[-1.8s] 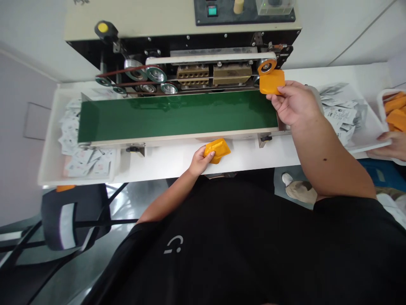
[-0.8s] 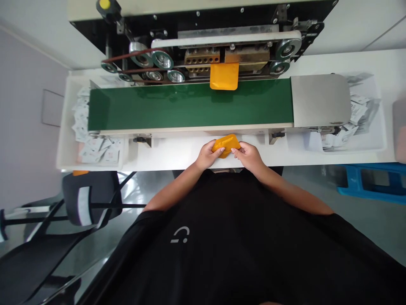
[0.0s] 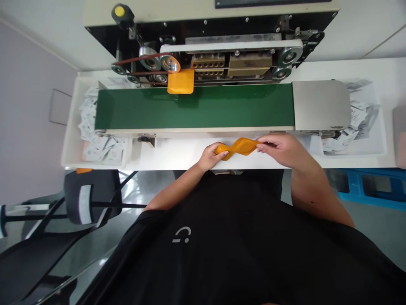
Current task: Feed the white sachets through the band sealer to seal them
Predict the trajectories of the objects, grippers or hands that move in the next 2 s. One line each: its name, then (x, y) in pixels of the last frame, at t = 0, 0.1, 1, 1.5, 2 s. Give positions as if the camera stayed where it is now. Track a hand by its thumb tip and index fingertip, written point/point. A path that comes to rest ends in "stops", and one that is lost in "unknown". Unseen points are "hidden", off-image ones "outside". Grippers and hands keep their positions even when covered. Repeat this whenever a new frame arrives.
orange sachet: (244, 147) (250, 145) (266, 102) (275, 77) (242, 79)

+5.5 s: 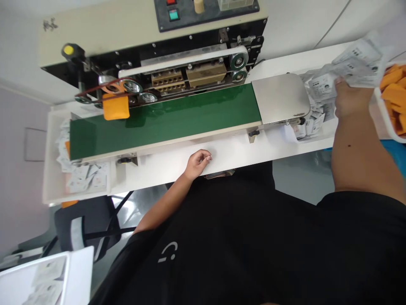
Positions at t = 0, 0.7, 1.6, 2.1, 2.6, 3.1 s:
stack of white sachets: (355, 66) (357, 75) (232, 146) (218, 154) (221, 152) (227, 147)
white sachet: hidden hidden hidden hidden (234, 150) (244, 148)
left hand: (209, 159)/(209, 157) (209, 159)/(209, 157) (226, 158)/(214, 137) (213, 159)/(209, 150) (217, 159)/(215, 151) (225, 155)/(219, 145)
right hand: (334, 84)/(338, 70) (342, 87)/(358, 68) (232, 146)/(233, 136) (214, 155)/(215, 146) (226, 156)/(219, 139) (234, 150)/(224, 134)

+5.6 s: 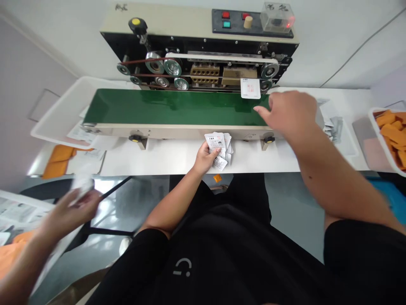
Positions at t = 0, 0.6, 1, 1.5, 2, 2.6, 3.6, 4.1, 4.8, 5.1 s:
white sachet: hidden hidden (226, 155) (229, 156) (234, 158) (282, 125) (286, 86) (258, 85) (189, 91) (189, 91)
right hand: (252, 108)/(273, 115) (220, 160)/(227, 144) (226, 156)/(226, 148) (229, 154)/(234, 146) (234, 157)/(239, 149) (275, 134)/(277, 132) (291, 99)/(295, 92) (261, 90)/(265, 93) (227, 158)/(229, 152) (231, 156)/(232, 155)

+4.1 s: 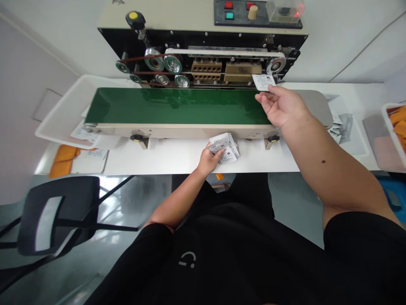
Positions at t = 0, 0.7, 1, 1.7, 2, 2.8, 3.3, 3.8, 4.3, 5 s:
white sachet: (263, 82) (190, 91) (190, 91) (190, 91) (190, 91) (190, 91) hidden hidden hidden hidden
white sachet: hidden hidden (232, 154) (232, 153) (235, 153) (269, 144) (300, 83) (296, 86) (265, 82) (229, 83)
right hand: (266, 88)/(270, 90) (230, 158)/(232, 152) (234, 156)/(235, 155) (235, 155)/(236, 156) (235, 156)/(240, 159) (275, 145)/(288, 130) (313, 90)/(318, 83) (312, 95)/(313, 90) (275, 90)/(280, 85) (231, 156)/(236, 148)

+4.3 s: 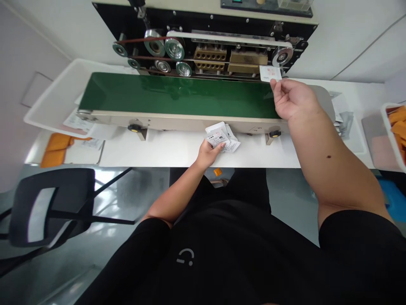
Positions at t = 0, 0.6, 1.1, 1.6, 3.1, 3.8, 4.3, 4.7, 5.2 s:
white sachet: (270, 73) (233, 73) (233, 73) (233, 73) hidden hidden hidden hidden hidden
white sachet: hidden (233, 146) (249, 137) hidden (222, 70) stops
white sachet: hidden hidden hidden hidden (239, 143) (245, 146) (270, 136) (312, 88) (289, 75)
left hand: (224, 144)/(221, 136) (225, 144)/(220, 135) (223, 142)/(216, 130) (223, 142)/(219, 132) (230, 149)/(229, 143) (226, 144)/(225, 139) stops
right hand: (279, 82)/(285, 77) (231, 150)/(237, 142) (254, 144)/(255, 145) unknown

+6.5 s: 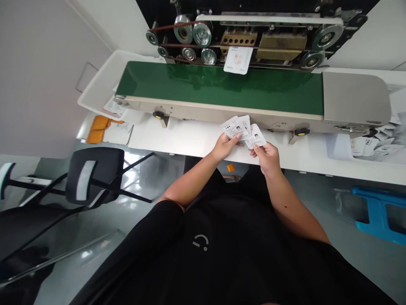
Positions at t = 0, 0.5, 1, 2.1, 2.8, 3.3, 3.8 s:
stack of white sachets: (237, 129) (231, 128) (231, 132) (227, 131) stops
white sachet: (256, 136) (259, 140) (325, 90) (287, 59) stops
white sachet: hidden hidden hidden (236, 132) (247, 137) (344, 72) hidden
left hand: (240, 135)/(242, 132) (235, 133)/(239, 131) (233, 137)/(237, 135) (232, 135)/(235, 134) (236, 141)/(237, 143) stops
right hand: (253, 145)/(252, 146) (260, 149)/(261, 145) (332, 109)/(334, 103) (275, 102)/(282, 94) (253, 142)/(254, 143) (349, 88)/(359, 82) unknown

